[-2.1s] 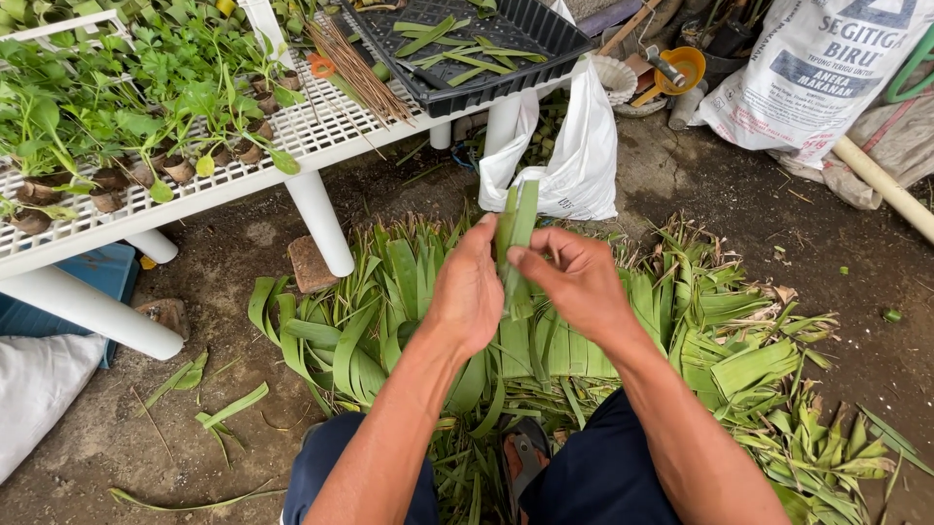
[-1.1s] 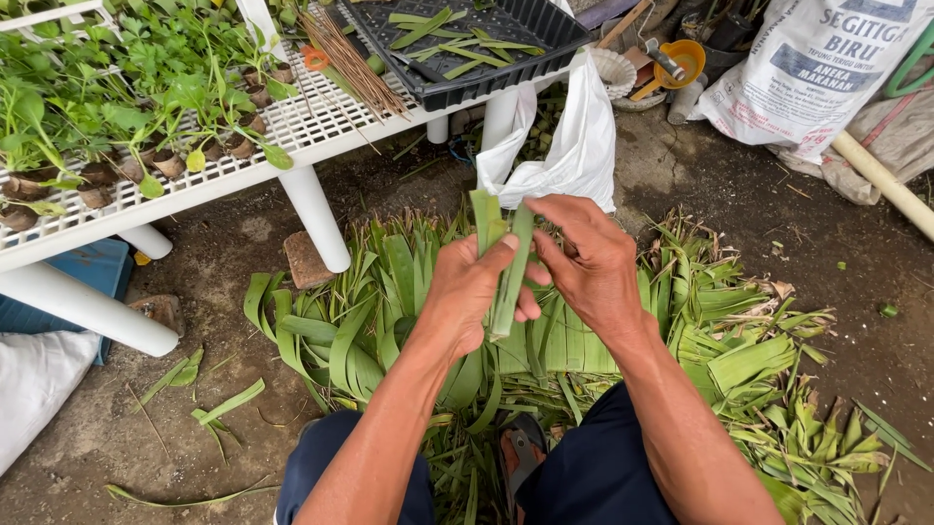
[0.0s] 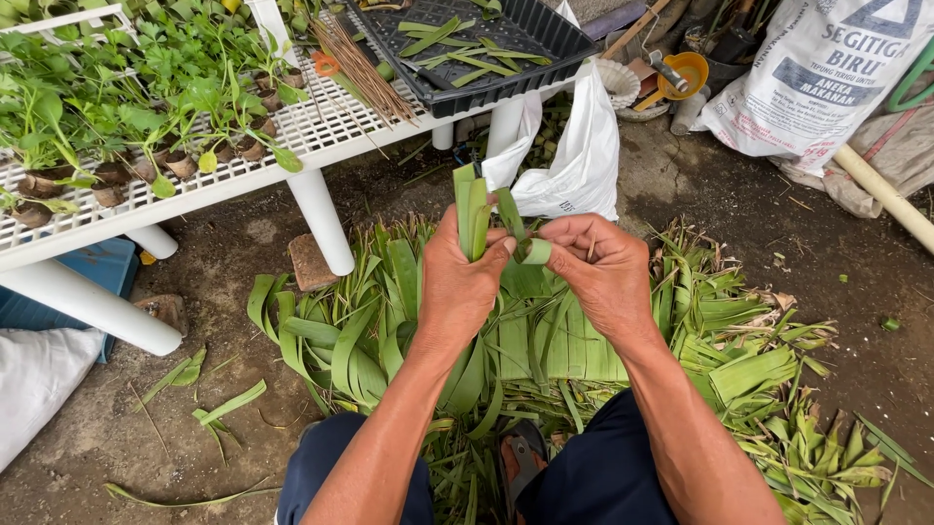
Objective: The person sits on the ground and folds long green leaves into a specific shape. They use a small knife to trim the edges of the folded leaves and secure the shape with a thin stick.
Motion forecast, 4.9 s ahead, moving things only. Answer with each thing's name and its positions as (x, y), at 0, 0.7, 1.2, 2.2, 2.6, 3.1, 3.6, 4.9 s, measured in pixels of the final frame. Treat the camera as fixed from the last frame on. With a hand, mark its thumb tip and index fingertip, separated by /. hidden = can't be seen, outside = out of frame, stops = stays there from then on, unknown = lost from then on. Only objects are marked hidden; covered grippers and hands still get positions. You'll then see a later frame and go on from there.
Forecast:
bunch of green leaf strips: (471, 219) (498, 228) (492, 222) (478, 226) (469, 219) (466, 216) (512, 238) (478, 224)
green leaf strip: (522, 241) (533, 259) (534, 253) (532, 258) (524, 243) (514, 230) hidden (531, 251)
thin wooden stick: (591, 249) (546, 243) (557, 242) (577, 239) (561, 241) (528, 243) hidden hidden
left hand: (507, 245)/(500, 205) (517, 254)/(535, 250) (529, 265)/(518, 239) (529, 264)/(525, 251) (523, 252)/(516, 235) (518, 239)/(503, 224) (514, 247)/(517, 240) (521, 267)/(532, 254)
right hand: (540, 249)/(547, 227) (530, 252)/(538, 239) (536, 251)/(542, 242) (549, 244)/(533, 239) (560, 231)/(529, 220) (530, 258)/(531, 231) (535, 263)/(523, 238) (552, 257)/(535, 244)

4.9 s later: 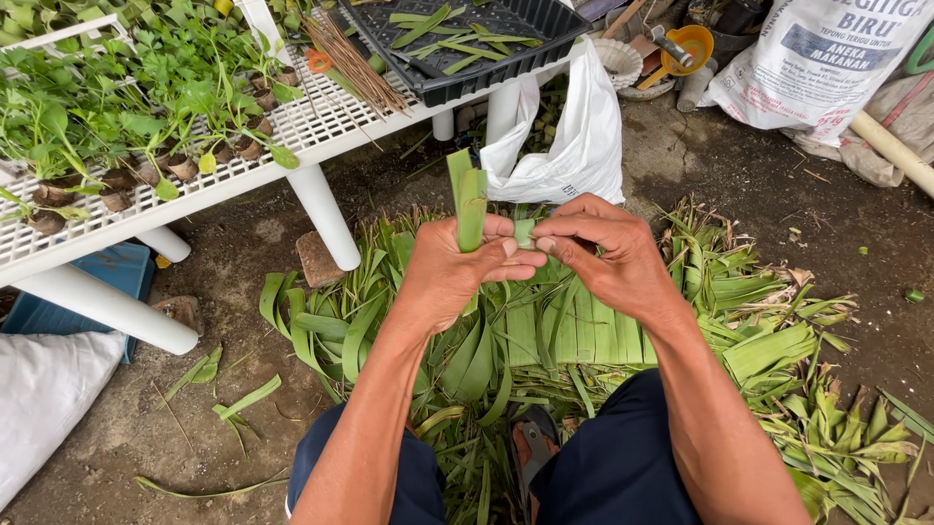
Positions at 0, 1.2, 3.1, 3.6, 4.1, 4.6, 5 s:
bunch of green leaf strips: (470, 209) (494, 199) outside (332, 108) (386, 210) (386, 210) (440, 265)
green leaf strip: hidden hidden hidden (370, 126) (420, 232) (428, 239) (477, 300)
left hand: (515, 250)/(526, 236) (508, 231)/(507, 220) outside (371, 114)/(381, 112) (421, 229)/(428, 238) (428, 237)/(429, 245) (485, 292)/(474, 307)
right hand: (545, 238)/(526, 226) (528, 232)/(519, 217) (488, 210)/(489, 208) (494, 207)/(486, 202) (531, 302)/(530, 224) unknown

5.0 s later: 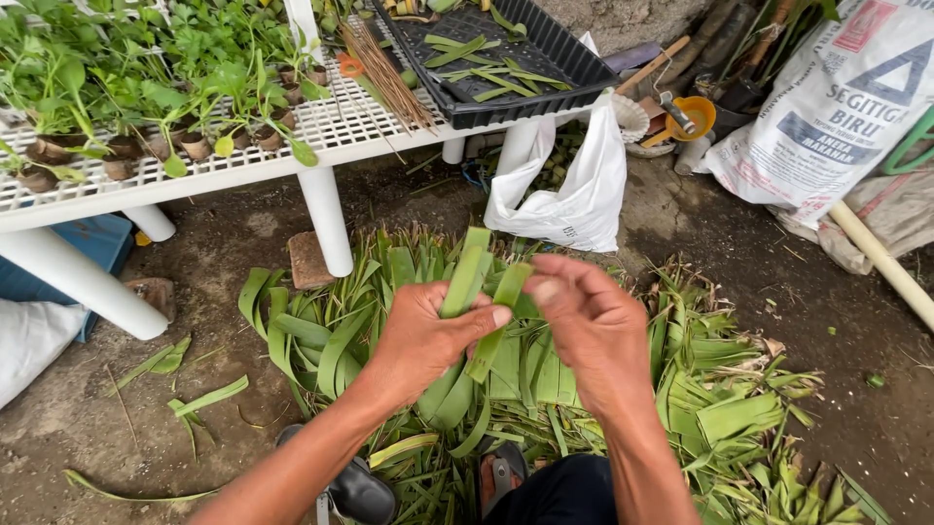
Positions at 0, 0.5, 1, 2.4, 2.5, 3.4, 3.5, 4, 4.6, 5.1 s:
bunch of green leaf strips: (466, 280) (479, 317) (447, 301) (423, 286) (423, 286) (446, 306) (445, 307) (435, 296) (430, 283) (432, 283)
green leaf strip: (498, 321) (515, 321) (499, 300) (486, 318) (486, 318) (491, 334) (489, 335) (491, 328) (480, 312) (480, 309)
thin wooden stick: hidden (551, 306) hidden (542, 328) (540, 326) (534, 336) (533, 337) (530, 343) (508, 330) (491, 320)
left hand: (507, 314)/(494, 327) (501, 344)/(511, 359) (490, 324)/(486, 340) (465, 311)/(458, 283) (466, 311)/(461, 293) (464, 331)/(482, 320) (465, 332)/(483, 324) (477, 327)/(474, 333) (471, 314)/(471, 321) (471, 310)/(474, 306)
right hand: (543, 283)/(533, 266) (526, 309)/(515, 303) (526, 307)/(537, 277) (501, 326)/(503, 317) (500, 328)/(501, 319) (495, 331)/(499, 321) (494, 331)/(497, 319) (507, 325)/(498, 319) (504, 335)/(496, 302) (502, 337)/(492, 315)

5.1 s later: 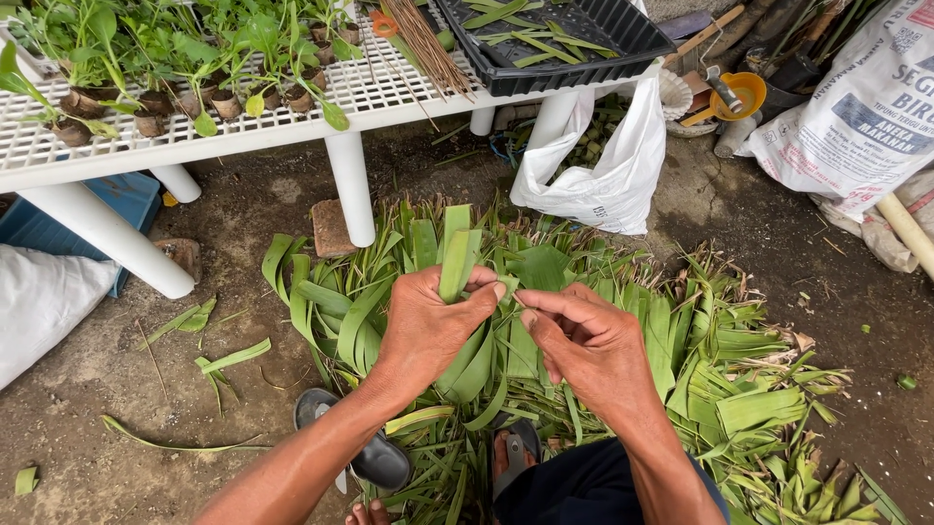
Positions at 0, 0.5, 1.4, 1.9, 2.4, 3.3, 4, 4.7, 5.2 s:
bunch of green leaf strips: (458, 260) (491, 290) (517, 312) (443, 262) (460, 287) (479, 266) (456, 258) (269, 225) (275, 35)
green leaf strip: (506, 289) (510, 291) (506, 295) (504, 297) (517, 318) (524, 315) (509, 301) (357, 188) hidden
thin wooden stick: (518, 300) (515, 303) hidden hidden hidden hidden hidden hidden (492, 256)
left hand: (497, 289)/(501, 285) (500, 299)/(500, 304) (510, 306)/(514, 298) (499, 303)/(501, 292) (508, 318)/(512, 315) (521, 321)/(525, 316) (489, 304)/(498, 300) (363, 219)/(353, 217) (288, 34)/(306, 26)
right hand: (529, 319)/(519, 296) (526, 317)/(518, 291) (528, 314)/(516, 287) (528, 309)/(513, 295) (537, 322)/(515, 312) (537, 317)/(529, 309) (526, 300)/(514, 296) (489, 240)/(483, 242) (463, 269)/(461, 262)

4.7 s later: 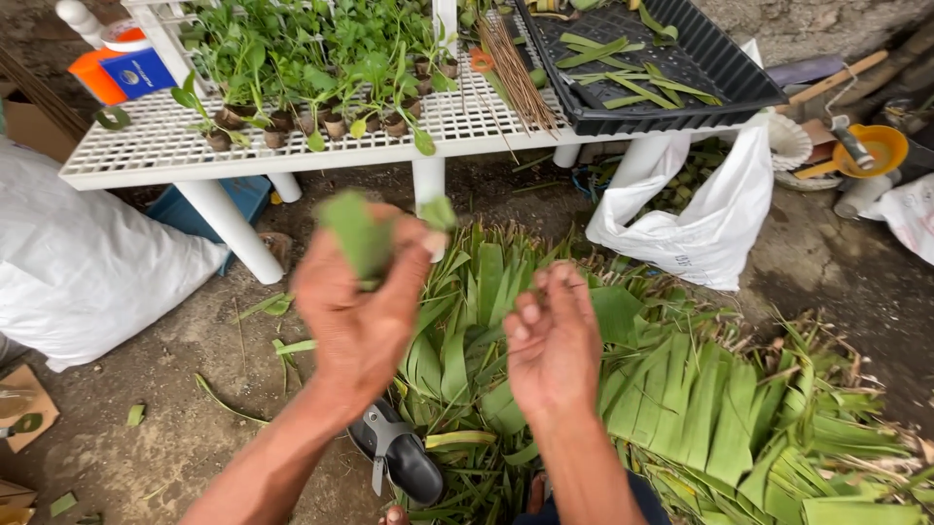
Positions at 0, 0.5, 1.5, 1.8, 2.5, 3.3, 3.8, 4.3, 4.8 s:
bunch of green leaf strips: (358, 238) (391, 71) (546, 251) (558, 290) (561, 306) (571, 311) (571, 313) (554, 304) (549, 296)
green leaf strip: hidden hidden (607, 324) (584, 316) (627, 359) (604, 361) (608, 354) (605, 359) (604, 347)
left hand: (437, 242)/(429, 240) (401, 71)/(418, 64) (565, 275)/(576, 285) (591, 343)/(585, 342) (601, 345)/(608, 347) (598, 340)/(608, 351) (595, 374)/(600, 356) (595, 364)/(599, 351) (599, 351)/(603, 329)
right hand: (556, 275)/(549, 276) (524, 300)/(524, 293) (586, 374)/(581, 366) (589, 370)/(585, 360) (645, 358)/(639, 342) (611, 362)/(619, 344) (621, 354)/(616, 344) (636, 351)/(611, 338) (633, 350)/(609, 327)

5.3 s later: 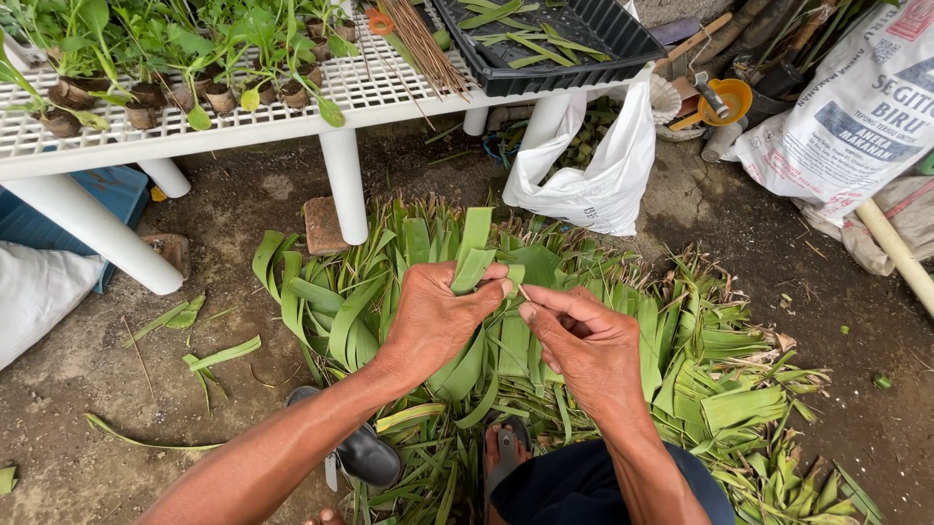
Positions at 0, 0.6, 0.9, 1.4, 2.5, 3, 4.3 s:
bunch of green leaf strips: (473, 255) (523, 289) (539, 309) (477, 254) (493, 267) (550, 318) hidden
green leaf strip: (514, 279) (527, 284) (533, 287) (524, 279) (538, 310) (533, 275) hidden
thin wooden stick: (524, 293) (527, 292) (528, 291) (531, 290) hidden hidden (538, 307)
left hand: (504, 288)/(514, 272) (519, 294)/(532, 299) (517, 301)/(540, 293) (513, 291)/(518, 273) (515, 327)/(530, 318) (513, 294)/(523, 290) unknown
right hand: (526, 314)/(532, 288) (535, 312)/(541, 288) (535, 313)/(536, 296) (537, 299)/(537, 284) (550, 325)/(542, 315) (541, 294)/(536, 275) (561, 276)/(564, 273)

